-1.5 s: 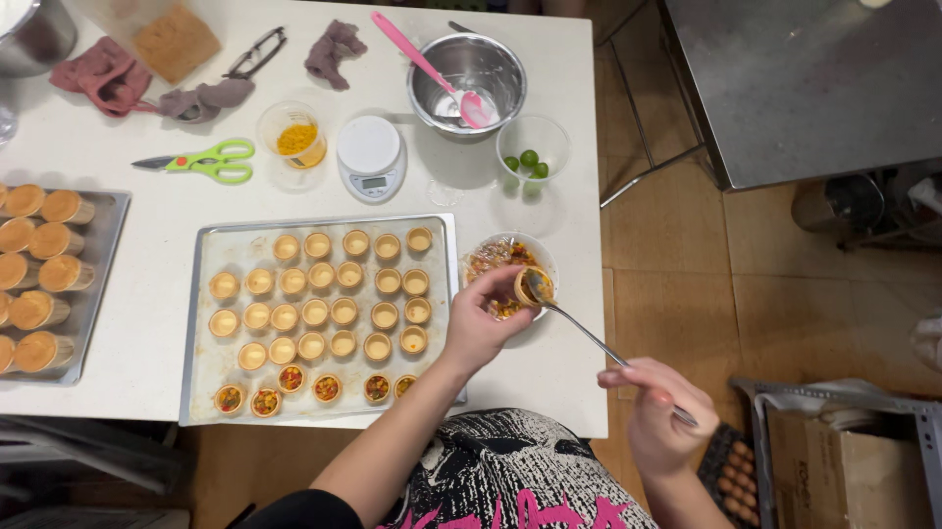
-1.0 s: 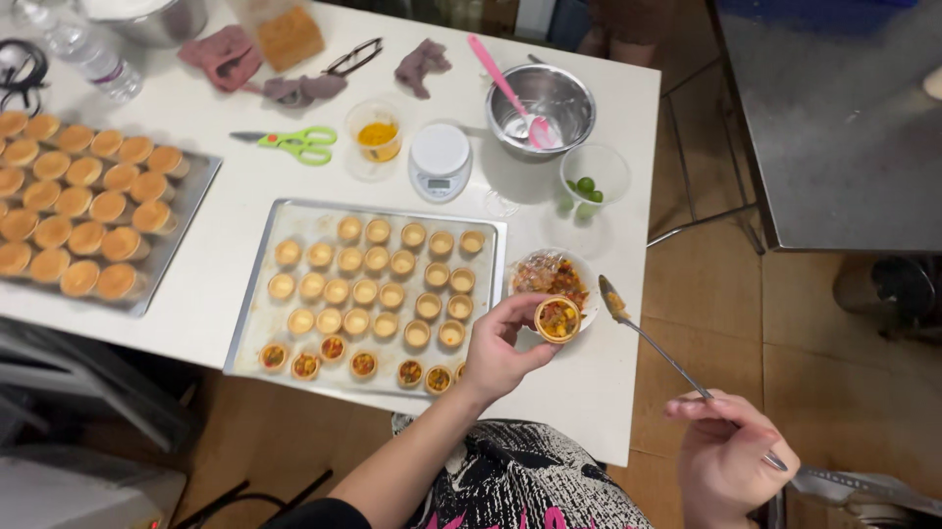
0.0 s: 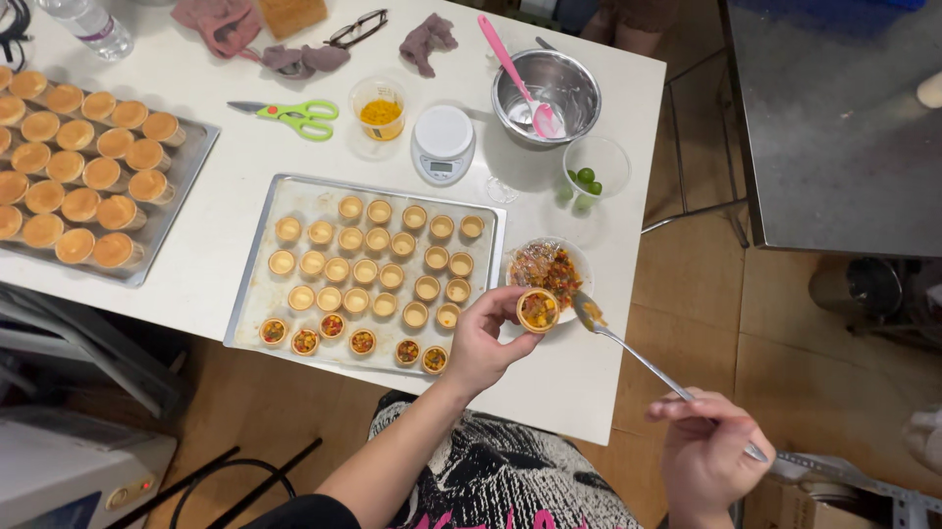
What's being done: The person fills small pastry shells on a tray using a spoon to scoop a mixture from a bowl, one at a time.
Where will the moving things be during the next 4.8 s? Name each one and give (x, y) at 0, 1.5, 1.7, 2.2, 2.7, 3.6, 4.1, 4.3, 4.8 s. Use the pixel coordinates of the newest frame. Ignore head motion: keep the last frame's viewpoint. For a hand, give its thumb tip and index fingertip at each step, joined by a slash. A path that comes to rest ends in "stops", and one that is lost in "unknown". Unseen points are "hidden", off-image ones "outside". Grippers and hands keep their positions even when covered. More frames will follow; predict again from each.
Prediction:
long metal spoon: (664, 378) (474, 321) (470, 313) (467, 306) (462, 316) (591, 345) (608, 389) (621, 406) (609, 358)
small round pastry shell: (537, 310) (293, 303) (245, 305) (259, 293) (257, 306) stops
small round pastry shell: (300, 298) (300, 298) (300, 298) (300, 298) (300, 298) (292, 286) (394, 314) (430, 329) (471, 366)
left hand: (538, 337)/(531, 293) (294, 317)/(273, 294) (249, 316)/(224, 298) (255, 308)/(240, 287) (276, 310)/(242, 268) (303, 297)/(284, 270) (398, 331)/(394, 295) (435, 350)/(434, 311) (483, 387)/(471, 346)
right hand: (745, 423)/(689, 416) (523, 315)/(502, 335) (520, 308)/(498, 331) (514, 299)/(492, 326) (514, 314)/(487, 329) (621, 362)/(607, 356) (643, 416)/(625, 407) (657, 431)/(639, 422) (649, 377)/(630, 371)

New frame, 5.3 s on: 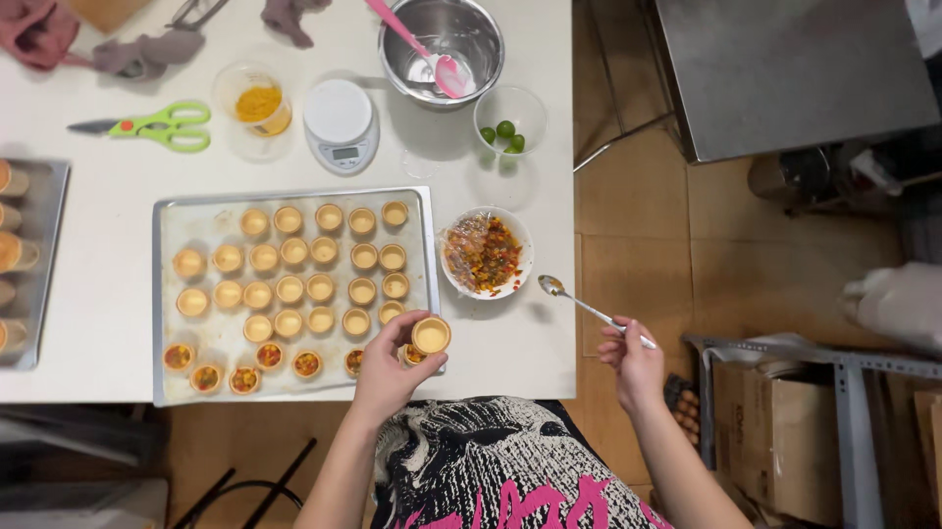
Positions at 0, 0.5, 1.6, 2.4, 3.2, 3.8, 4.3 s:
long metal spoon: (596, 313) (550, 286) (539, 262) (532, 261) (530, 258) (544, 279) (542, 250)
left hand: (445, 360)/(432, 318) (430, 369)/(418, 322) (433, 346)/(413, 308) (440, 340)/(421, 304) (437, 340)/(418, 304) (444, 339)/(426, 303) (451, 339)/(432, 302)
right hand: (635, 325)/(616, 323) (585, 290)/(572, 285) (547, 277)/(540, 267) (539, 276)/(532, 270) (540, 273)/(532, 267) (546, 282)/(543, 276) (559, 259)/(556, 253)

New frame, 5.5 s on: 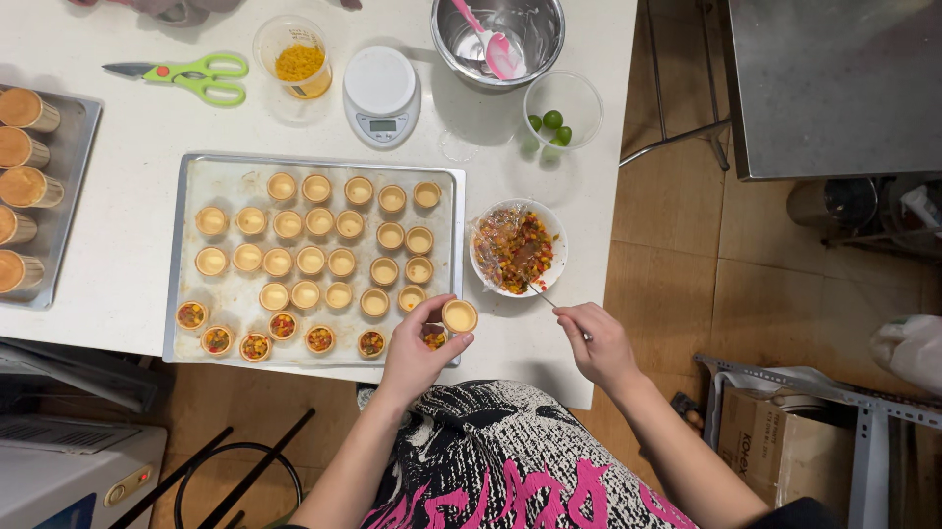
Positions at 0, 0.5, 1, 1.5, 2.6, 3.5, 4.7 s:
long metal spoon: (552, 303) (581, 291) (624, 277) (609, 322) (613, 326) (637, 301) (573, 251)
small round pastry shell: (459, 316) (462, 317) (490, 284) (536, 291) (516, 291) (513, 294) (471, 298)
left hand: (469, 338)/(455, 298) (473, 339)/(458, 299) (499, 305)/(485, 266) (540, 317)/(531, 272) (521, 315)/(513, 268) (519, 318)/(509, 273) (480, 320)/(466, 279)
right hand: (561, 319)/(557, 314) (612, 286)/(594, 290) (669, 277)/(647, 280) (646, 332)/(632, 327) (648, 348)/(633, 344) (678, 335)/(662, 331) (591, 259)/(584, 255)

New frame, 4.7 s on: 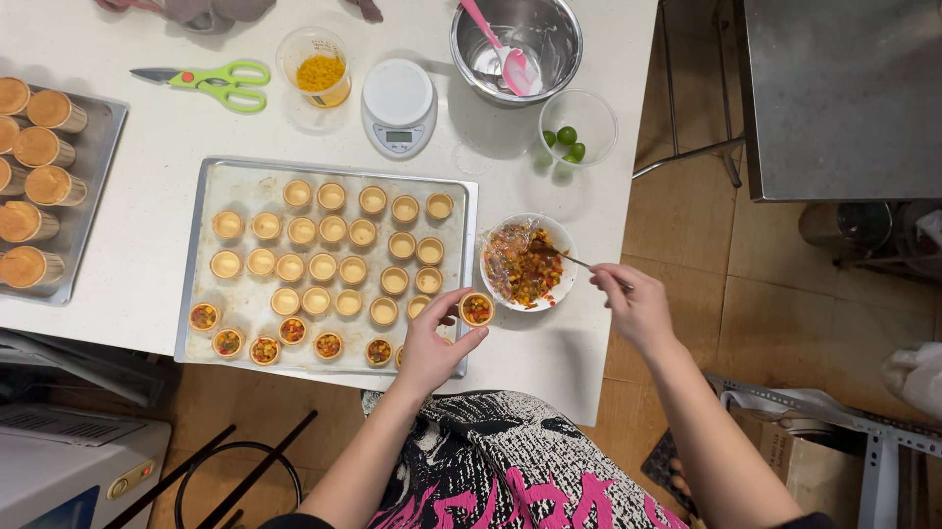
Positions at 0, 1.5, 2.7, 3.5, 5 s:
long metal spoon: (581, 264) (575, 323) (646, 350) (661, 352) (689, 334)
small round pastry shell: (475, 309) (476, 311) (550, 291) (550, 299) (554, 308)
left hand: (484, 331)/(472, 289) (486, 335)/(471, 291) (556, 318)/(549, 269) (554, 325)/(547, 272) (553, 339)/(552, 283)
right hand: (599, 274)/(592, 269) (598, 341)/(589, 336) (685, 383)/(671, 372) (731, 389)/(704, 373) (773, 349)/(738, 347)

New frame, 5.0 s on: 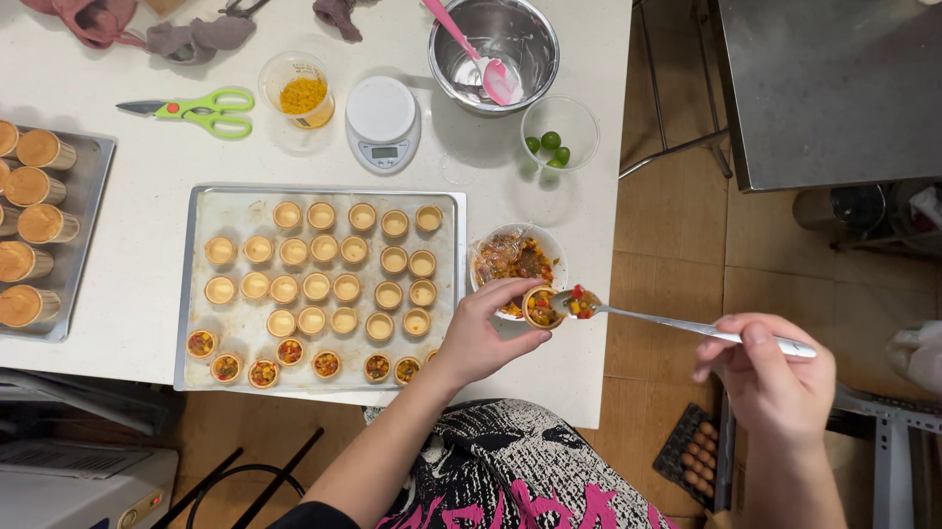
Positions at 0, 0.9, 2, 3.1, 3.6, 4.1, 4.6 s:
long metal spoon: (677, 323) (658, 328) (659, 319) (650, 318) (655, 320) (661, 320) (614, 357)
right hand: (758, 332)/(725, 333) (739, 338)/(710, 335) (736, 319)/(708, 322) (727, 315)/(699, 323) (728, 317)/(702, 319) (725, 335)/(704, 333) (636, 400)/(627, 378)

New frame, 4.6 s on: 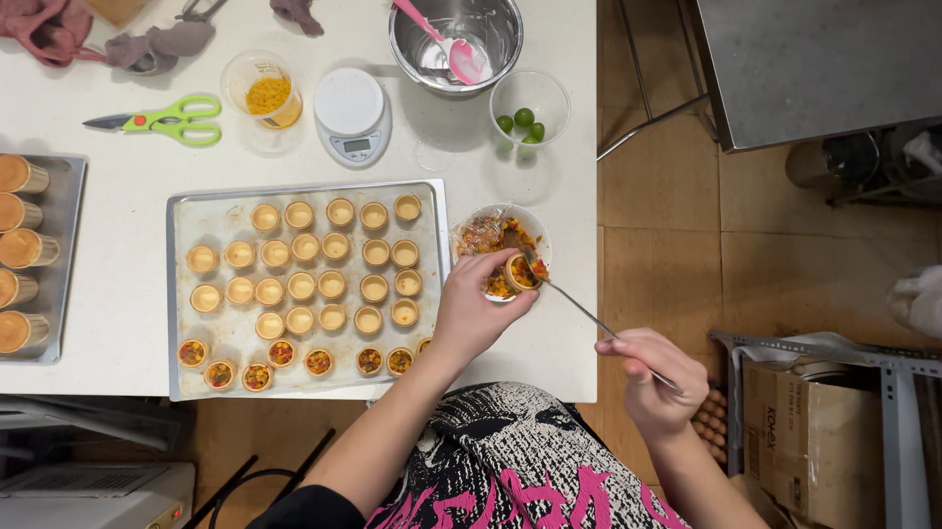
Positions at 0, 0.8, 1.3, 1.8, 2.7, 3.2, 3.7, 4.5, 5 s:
long metal spoon: (599, 323) (609, 296) (610, 294) (611, 293) (618, 298) (672, 346) (660, 349) (651, 295) (608, 294)
small round pastry shell: (523, 272) (534, 243) (549, 241) (551, 242) (545, 243) (534, 273) (531, 291) (516, 278) (485, 289)
left hand: (531, 295)/(515, 253) (552, 262)/(534, 235) (557, 264)/(534, 251) (559, 266)/(531, 256) (556, 269)/(540, 249) (539, 302)/(526, 249) (539, 321)/(524, 267) (526, 305)/(512, 252) (497, 311)/(479, 262)
right hand: (624, 363)/(615, 343) (661, 318)/(631, 309) (670, 314)/(637, 306) (674, 314)/(640, 307) (669, 320)/(639, 312) (744, 395)/(704, 378) (707, 379)/(692, 374) (723, 298)/(696, 311) (662, 287)/(644, 303)

